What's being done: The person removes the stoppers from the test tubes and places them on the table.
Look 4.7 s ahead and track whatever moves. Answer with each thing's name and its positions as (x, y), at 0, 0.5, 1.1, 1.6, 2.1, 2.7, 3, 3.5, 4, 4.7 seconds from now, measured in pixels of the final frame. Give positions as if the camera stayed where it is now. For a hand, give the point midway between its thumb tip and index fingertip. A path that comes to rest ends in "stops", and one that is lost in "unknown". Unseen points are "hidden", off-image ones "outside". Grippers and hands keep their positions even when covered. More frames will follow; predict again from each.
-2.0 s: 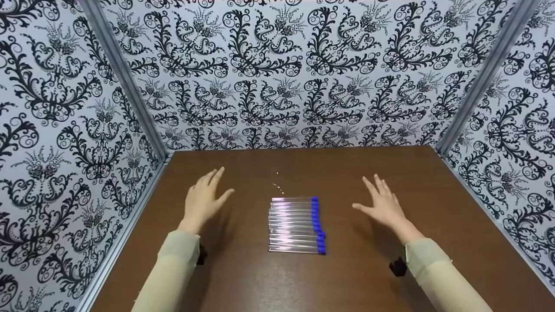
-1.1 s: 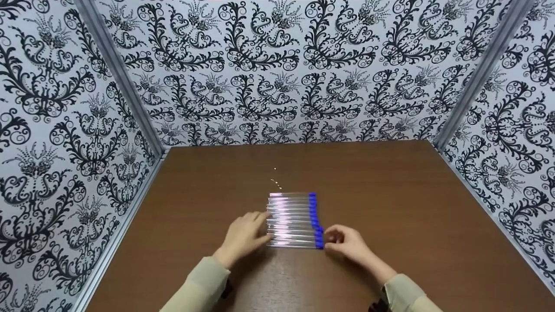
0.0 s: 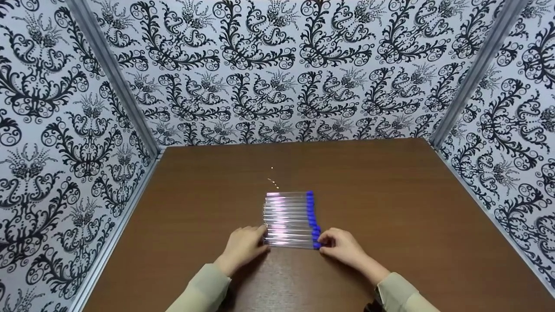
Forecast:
clear test tube: (290, 245) (292, 246) (292, 245) (292, 237) (293, 219) (294, 202) (294, 198) stops
blue stopper: (317, 246) (318, 247) (319, 245) (318, 237) (320, 220) (322, 203) (322, 199) stops
left hand: (268, 243) (266, 246) (266, 245) (267, 238) (268, 219) (276, 203) stops
right hand: (322, 249) (321, 251) (322, 249) (322, 241) (321, 224) (321, 207) (322, 202) stops

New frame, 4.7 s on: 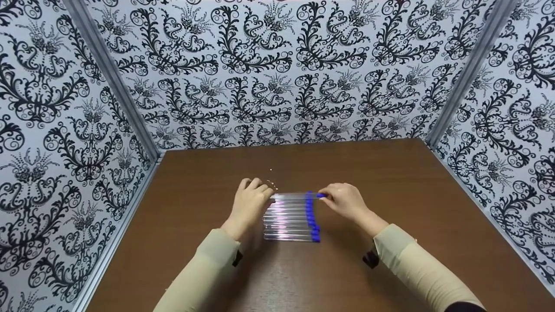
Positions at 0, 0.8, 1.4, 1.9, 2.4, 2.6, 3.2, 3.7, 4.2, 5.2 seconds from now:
clear test tube: (294, 196) (294, 196) (293, 196) (293, 196) (292, 210) (294, 218) (297, 237) (296, 244) stops
blue stopper: (321, 196) (322, 195) (323, 194) (323, 194) (334, 203) (339, 207) (346, 222) (346, 224) (346, 227) (347, 233)
left hand: (274, 200) (275, 201) (277, 198) (276, 199) (274, 213) (276, 221) (280, 238) (279, 245) stops
right hand: (321, 199) (322, 198) (323, 196) (324, 195) (336, 205) (340, 211) (346, 226) (346, 227) (346, 230) (347, 237)

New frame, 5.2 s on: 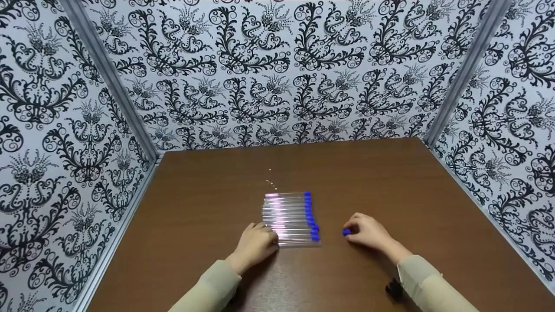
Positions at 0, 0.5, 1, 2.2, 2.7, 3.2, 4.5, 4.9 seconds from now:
left hand: (276, 247) (278, 248) (278, 248) (274, 240) (266, 239) (268, 241) (270, 240) (265, 232)
right hand: (346, 236) (344, 235) (343, 234) (340, 227) (325, 239) (321, 242) stops

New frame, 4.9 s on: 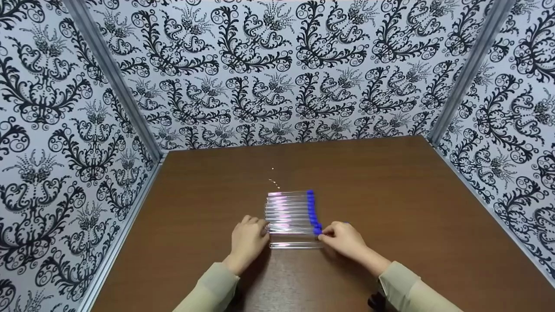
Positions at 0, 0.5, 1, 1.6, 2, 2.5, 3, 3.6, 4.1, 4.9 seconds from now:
clear test tube: (293, 231) (293, 220) (294, 212) (294, 204) (295, 200) (295, 198) (295, 200) stops
blue stopper: (318, 232) (321, 221) (322, 210) (322, 202) (323, 199) (322, 198) (323, 200) stops
left hand: (268, 231) (270, 221) (271, 216) (274, 203) (275, 199) (275, 199) (276, 202) (276, 204) (276, 205) (278, 210)
right hand: (322, 239) (326, 228) (325, 210) (323, 206) (323, 203) (323, 200) (327, 199) (328, 203) stops

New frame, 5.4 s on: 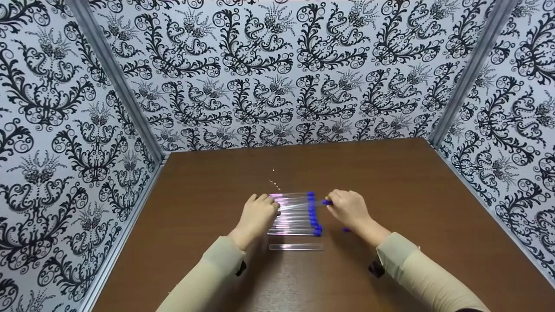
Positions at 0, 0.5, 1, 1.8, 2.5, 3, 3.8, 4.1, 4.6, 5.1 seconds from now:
clear test tube: (298, 206) (297, 203) (297, 204) (297, 202) (296, 202) (297, 206) (296, 216) (297, 224) (297, 231) (296, 232)
blue stopper: (327, 203) (326, 203) (325, 204) (326, 202) (327, 202) (332, 203) (343, 211) (343, 213) (342, 217) (342, 218)
left hand: (279, 213) (279, 206) (277, 204) (277, 206) (276, 205) (275, 208) (277, 216) (279, 221) (279, 229) (278, 230)
right hand: (332, 204) (329, 203) (325, 206) (326, 205) (329, 204) (333, 204) (344, 214) (343, 217) stops

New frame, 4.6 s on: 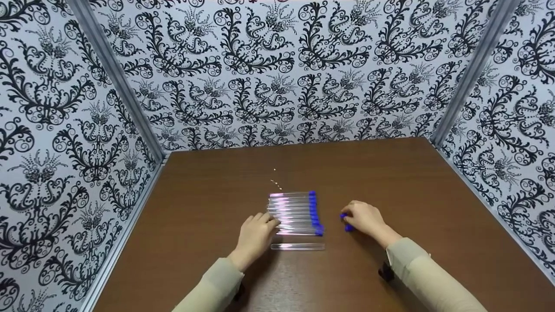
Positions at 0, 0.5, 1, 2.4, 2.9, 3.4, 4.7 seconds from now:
clear test tube: (298, 231) (298, 232) (298, 234) (298, 237) (298, 239) stops
left hand: (280, 229) (280, 230) (282, 233) (281, 236) (280, 240) (281, 240) (267, 229)
right hand: (345, 218) (345, 218) (345, 220) (330, 230) (328, 234) stops

